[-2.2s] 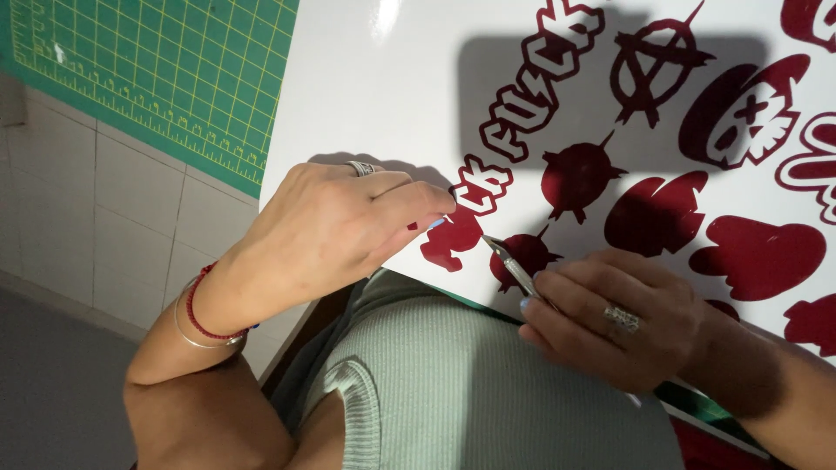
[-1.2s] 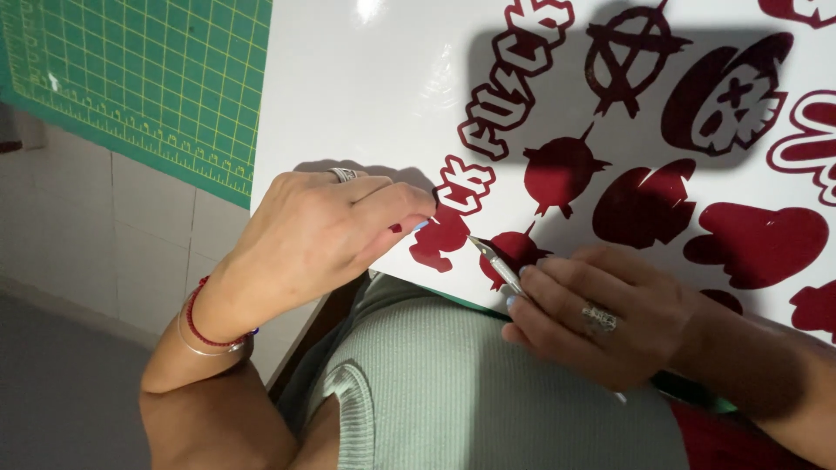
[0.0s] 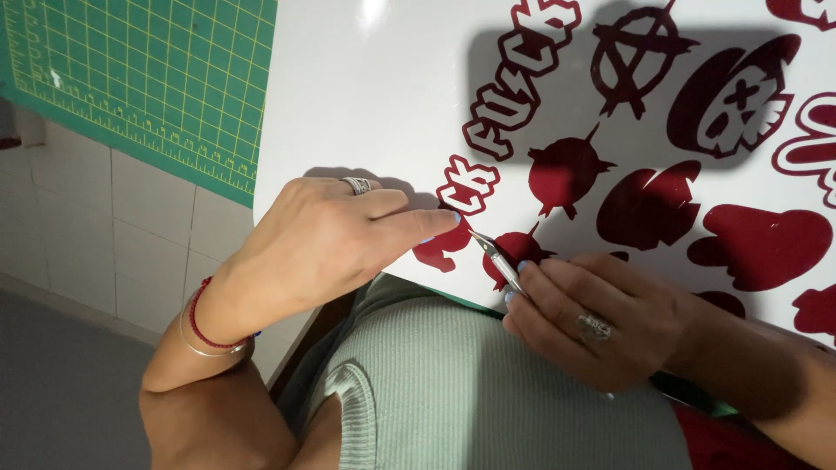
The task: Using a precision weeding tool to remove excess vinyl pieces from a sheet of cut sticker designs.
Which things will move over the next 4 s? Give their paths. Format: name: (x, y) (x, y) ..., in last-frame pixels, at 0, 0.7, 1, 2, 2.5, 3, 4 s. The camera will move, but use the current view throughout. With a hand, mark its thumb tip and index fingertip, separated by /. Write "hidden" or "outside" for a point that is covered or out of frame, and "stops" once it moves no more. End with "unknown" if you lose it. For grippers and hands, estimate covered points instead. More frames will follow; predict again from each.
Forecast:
left hand: (401, 209)/(442, 212) (407, 212)/(422, 213) (396, 208)/(424, 211) (405, 212)/(434, 203) (406, 215)/(430, 204) (400, 212)/(403, 217) (393, 224)/(427, 218)

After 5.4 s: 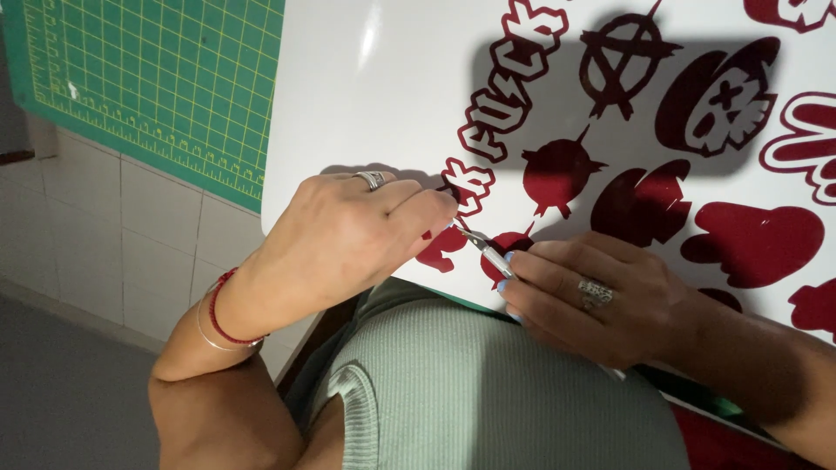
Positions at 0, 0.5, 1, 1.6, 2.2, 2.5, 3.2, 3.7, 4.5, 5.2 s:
small red vinyl scraps: (426, 235) (394, 222) (377, 221) (405, 246) (432, 238) (427, 240) (428, 253) (414, 252) (423, 252) (418, 246)
left hand: (422, 199)/(416, 222) (396, 205)/(423, 183) (402, 202)/(402, 195) (418, 228)/(408, 228) (453, 223)/(426, 219) (435, 219)/(436, 218) (430, 221)/(430, 234) (413, 226)/(416, 235) (433, 238)/(431, 238) (430, 233)/(429, 235)
right hand: (509, 297)/(514, 290) (526, 315)/(525, 299) (522, 319)/(524, 300) (521, 305)/(522, 296) (516, 305)/(520, 301) (519, 310)/(522, 301) (528, 316)/(524, 300) (526, 315)/(521, 303) (526, 315)/(519, 306) (512, 303)/(510, 298)

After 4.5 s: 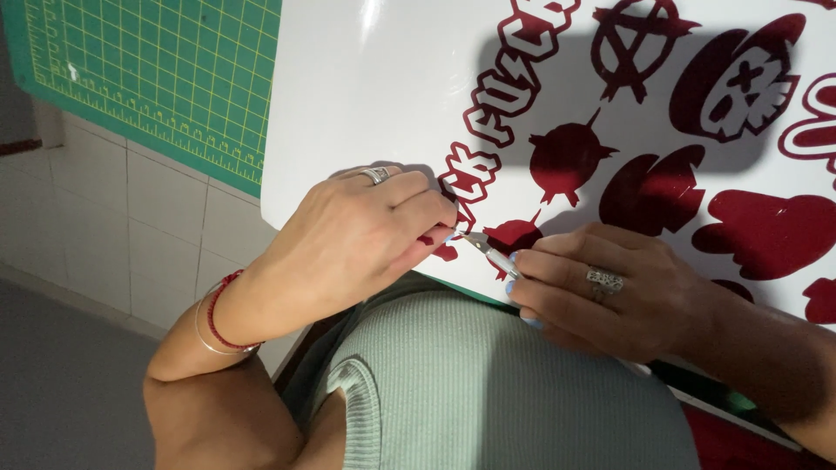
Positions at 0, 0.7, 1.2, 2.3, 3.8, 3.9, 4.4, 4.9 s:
silver craft knife: (503, 262) (500, 259) (496, 258) (491, 278) (478, 275) (477, 275) (475, 273) (483, 280)
small red vinyl scraps: (426, 240) (421, 234) (384, 227) (369, 227) (397, 259) (401, 256) (411, 274) (385, 258)
left hand: (436, 226)/(434, 226) (433, 221)/(432, 223) (393, 211)/(391, 216) (335, 203)/(377, 228) (361, 247)/(396, 248) (361, 244)/(402, 242) (431, 253)/(417, 240) (400, 244)/(403, 236)
right hand: (531, 304)/(524, 296) (517, 292)/(515, 287) (519, 291)/(517, 290) (510, 315)/(508, 307) (499, 322)/(501, 304) (500, 326)/(498, 303) (500, 326)/(494, 303) (515, 332)/(502, 306)

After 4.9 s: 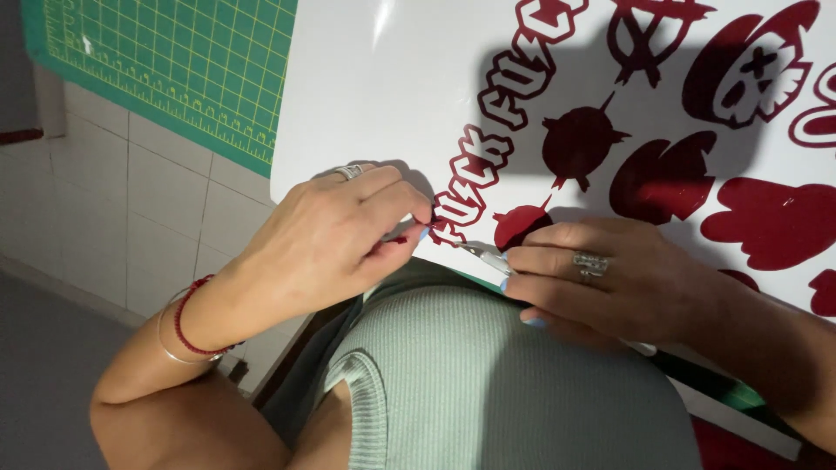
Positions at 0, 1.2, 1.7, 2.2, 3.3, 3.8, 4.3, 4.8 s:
silver craft knife: (496, 262) (509, 266) (514, 274) (554, 301) (783, 203) hidden outside outside
right hand: (529, 314)/(515, 290) (559, 314)/(517, 288) (543, 298)/(524, 289) (532, 314)/(515, 300) (713, 255)/(676, 184) unknown

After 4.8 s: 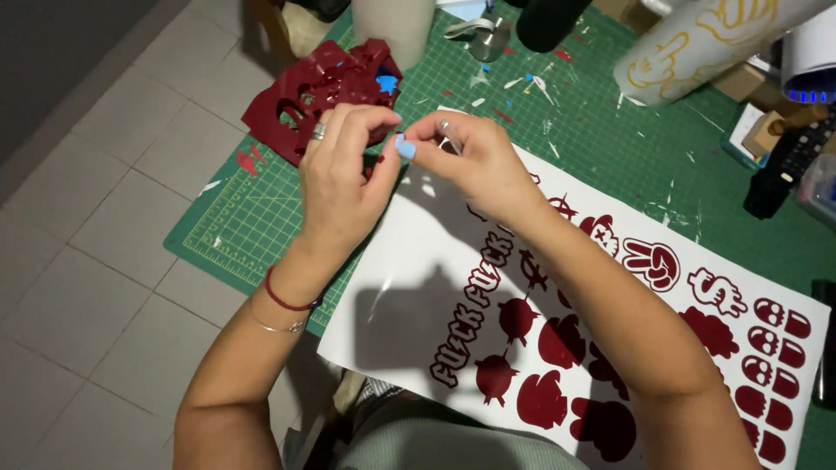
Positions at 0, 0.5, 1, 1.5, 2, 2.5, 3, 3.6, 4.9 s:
silver craft knife: (445, 138) (478, 129) (456, 144) (469, 147) (458, 172) (464, 160) (437, 217) (433, 122) (440, 138)
small red vinyl scraps: hidden (417, 153) (408, 156) (409, 164) (415, 177) (407, 154) (401, 195) (400, 107) (407, 111)
left hand: (396, 134)/(395, 122) (411, 153)/(388, 90) (403, 152)/(385, 84) (405, 158)/(390, 89) (417, 171)/(395, 96) (402, 150)/(399, 97) (367, 118)/(380, 80) (344, 109)/(399, 100) (308, 107)/(386, 73)
right hand: (402, 146)/(401, 144) (428, 145)/(410, 149) (419, 153)/(399, 142) (415, 162)/(411, 156) (429, 177)/(423, 178) (417, 170)/(405, 140) (412, 181)/(414, 182) (406, 109)/(413, 106) (432, 99)/(426, 107)

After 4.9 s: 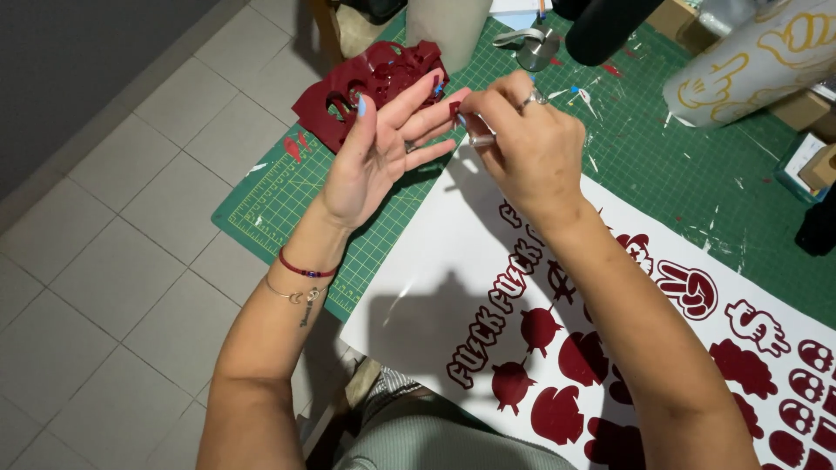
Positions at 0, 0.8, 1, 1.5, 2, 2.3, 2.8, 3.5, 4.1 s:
silver craft knife: (485, 140) (479, 161) (470, 170) (477, 182) (436, 202) (408, 179) (419, 186) (427, 62) (459, 77)
crumpled wad of red vinyl: (366, 89) (366, 89) (366, 89) (366, 89) (366, 89) (366, 89) (366, 89) (372, 96) (387, 94)
small red vinyl scraps: (456, 111) (452, 125) (451, 129) (449, 138) (368, 197) (370, 190) (374, 178) hidden hidden
left hand: (365, 98)/(439, 73) (386, 117)/(424, 72) (394, 127)/(426, 69) (333, 88)/(424, 60) (288, 139)/(432, 64) (316, 165)/(449, 86) (349, 183)/(457, 93) (368, 88)/(374, 59) (376, 89)/(392, 83)
right hand: (480, 102)/(474, 108) (493, 118)/(456, 114) (481, 108)/(461, 122) (495, 127)/(473, 135) (391, 191)/(388, 191) (381, 175)/(368, 173) (380, 181)/(378, 174) (419, 74)/(433, 85) (462, 83)/(445, 66)

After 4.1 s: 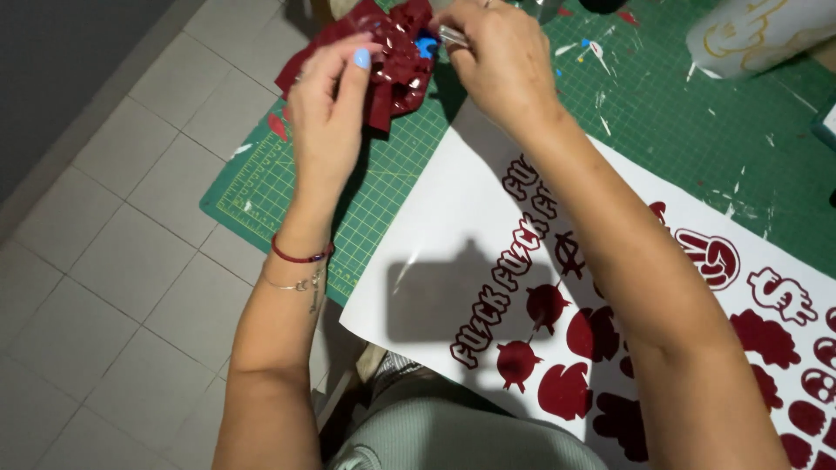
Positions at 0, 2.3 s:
silver craft knife: (455, 37) (553, 331)
left hand: (358, 58)/(378, 50) (307, 105)/(280, 139)
right hand: (458, 43)/(438, 25) (563, 360)/(564, 356)

